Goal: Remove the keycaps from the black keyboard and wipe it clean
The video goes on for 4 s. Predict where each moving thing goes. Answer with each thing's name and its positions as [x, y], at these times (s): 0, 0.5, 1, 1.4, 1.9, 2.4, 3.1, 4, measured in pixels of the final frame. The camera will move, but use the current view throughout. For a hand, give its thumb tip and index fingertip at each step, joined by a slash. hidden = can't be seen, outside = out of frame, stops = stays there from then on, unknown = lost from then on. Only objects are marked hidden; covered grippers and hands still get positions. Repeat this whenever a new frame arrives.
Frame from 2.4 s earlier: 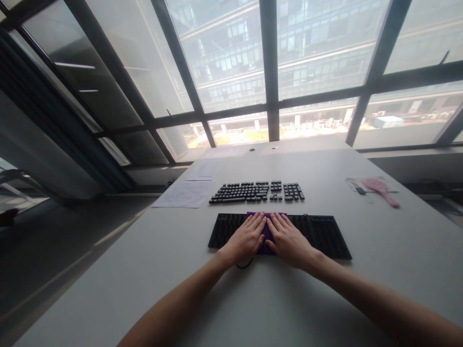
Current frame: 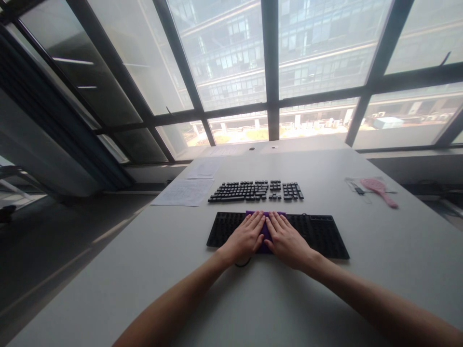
purple cloth: [265, 232] [265, 232] [265, 231] [266, 231] [266, 231] [267, 231] [265, 234] [283, 229]
left hand: [263, 236]/[267, 217] [263, 236]/[267, 217] [263, 235]/[267, 217] [263, 235]/[267, 217] [264, 236]/[267, 216] [265, 238]/[267, 216] [258, 220]/[265, 219] [289, 245]/[288, 215]

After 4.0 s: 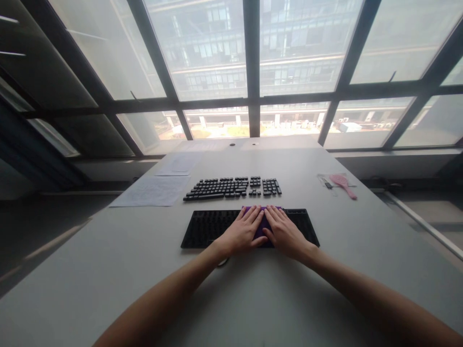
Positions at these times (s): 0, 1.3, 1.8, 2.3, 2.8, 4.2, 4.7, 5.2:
purple cloth: [263, 226] [263, 226] [264, 227] [264, 228] [289, 230] [299, 228] [298, 226] [302, 229]
left hand: [268, 240]/[267, 212] [268, 239]/[266, 212] [263, 227]/[264, 211] [259, 219]/[266, 215] [278, 216]/[282, 207] [292, 227]/[298, 226] [297, 235]/[300, 224] [296, 233]/[299, 231]

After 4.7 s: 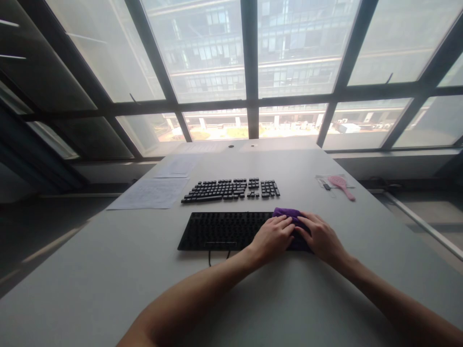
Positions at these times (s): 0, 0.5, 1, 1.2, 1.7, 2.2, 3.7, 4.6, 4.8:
purple cloth: [296, 228] [300, 231] [297, 229] [297, 229] [297, 229] [299, 232] [337, 201] [361, 225] [370, 222]
left hand: [295, 238]/[298, 226] [294, 235]/[297, 234] [297, 243]/[298, 224] [296, 243]/[298, 224] [296, 239]/[298, 226] [293, 235]/[297, 228] [325, 199]/[326, 196] [312, 235]/[308, 235] [265, 217]/[268, 217]
right hand: [299, 225]/[296, 216] [308, 211]/[306, 208] [299, 235]/[295, 218] [300, 238]/[294, 220] [301, 229]/[298, 226] [306, 221]/[301, 216] [355, 194]/[346, 193] [344, 222]/[345, 210] [355, 217]/[356, 207]

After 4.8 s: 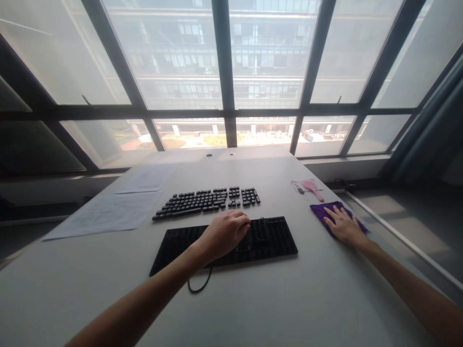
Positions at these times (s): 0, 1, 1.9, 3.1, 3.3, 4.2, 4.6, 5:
purple cloth: [339, 220] [315, 212] stops
small black keycap: [155, 218] [155, 218] [142, 226] [136, 266] [140, 283] [152, 285] stops
small black keycap: [161, 217] [161, 217] [161, 217] [159, 225] [158, 234] [170, 265] [171, 265] [165, 276]
left hand: [249, 226]/[252, 226] [149, 226]/[149, 222] [144, 228]/[145, 224] [131, 272]/[136, 266] [136, 284]/[142, 279] [143, 290]/[149, 284] [142, 291]/[150, 289] [143, 292]/[151, 288]

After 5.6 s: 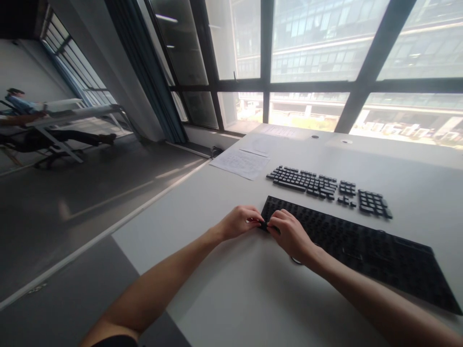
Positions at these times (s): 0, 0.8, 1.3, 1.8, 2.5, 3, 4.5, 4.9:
black spacebar keycap: [291, 186] [291, 186] [291, 186] [291, 186] [291, 186] [294, 198] [301, 215] [301, 216]
small black keycap: [276, 181] [276, 181] [276, 181] [275, 178] [274, 181] [280, 223] stops
left hand: [261, 223]/[266, 224] [263, 222]/[266, 223] [262, 205]/[265, 204] [275, 180]/[278, 178] [275, 182]/[274, 181] [280, 224]/[280, 223] [281, 229]/[279, 232] [281, 229]/[279, 232]
right hand: [269, 226]/[269, 232] [270, 226]/[272, 233] [285, 206]/[280, 207] [295, 186]/[294, 187] [294, 186]/[291, 187] [301, 203]/[299, 203] [308, 224]/[305, 222] [307, 224]/[304, 222]

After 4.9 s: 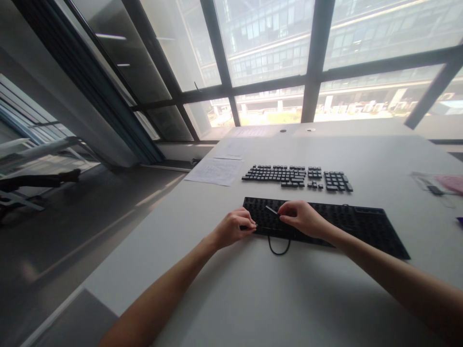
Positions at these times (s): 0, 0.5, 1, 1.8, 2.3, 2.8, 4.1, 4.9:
black spacebar keycap: [274, 211] [274, 211] [273, 212] [269, 228] [270, 229] [270, 229] [277, 232] [279, 232]
left hand: [257, 229]/[256, 233] [257, 229]/[255, 234] [256, 228]/[256, 231] [265, 227]/[268, 225] [266, 228]/[268, 226] [266, 229]/[267, 228] [265, 233]/[271, 231] [260, 230]/[260, 232]
right hand: [281, 218]/[278, 217] [281, 218]/[279, 217] [281, 219]/[278, 218] [278, 227]/[275, 231] [279, 227]/[276, 232] [281, 230]/[278, 231] [292, 236]/[287, 238] [302, 239]/[297, 239]

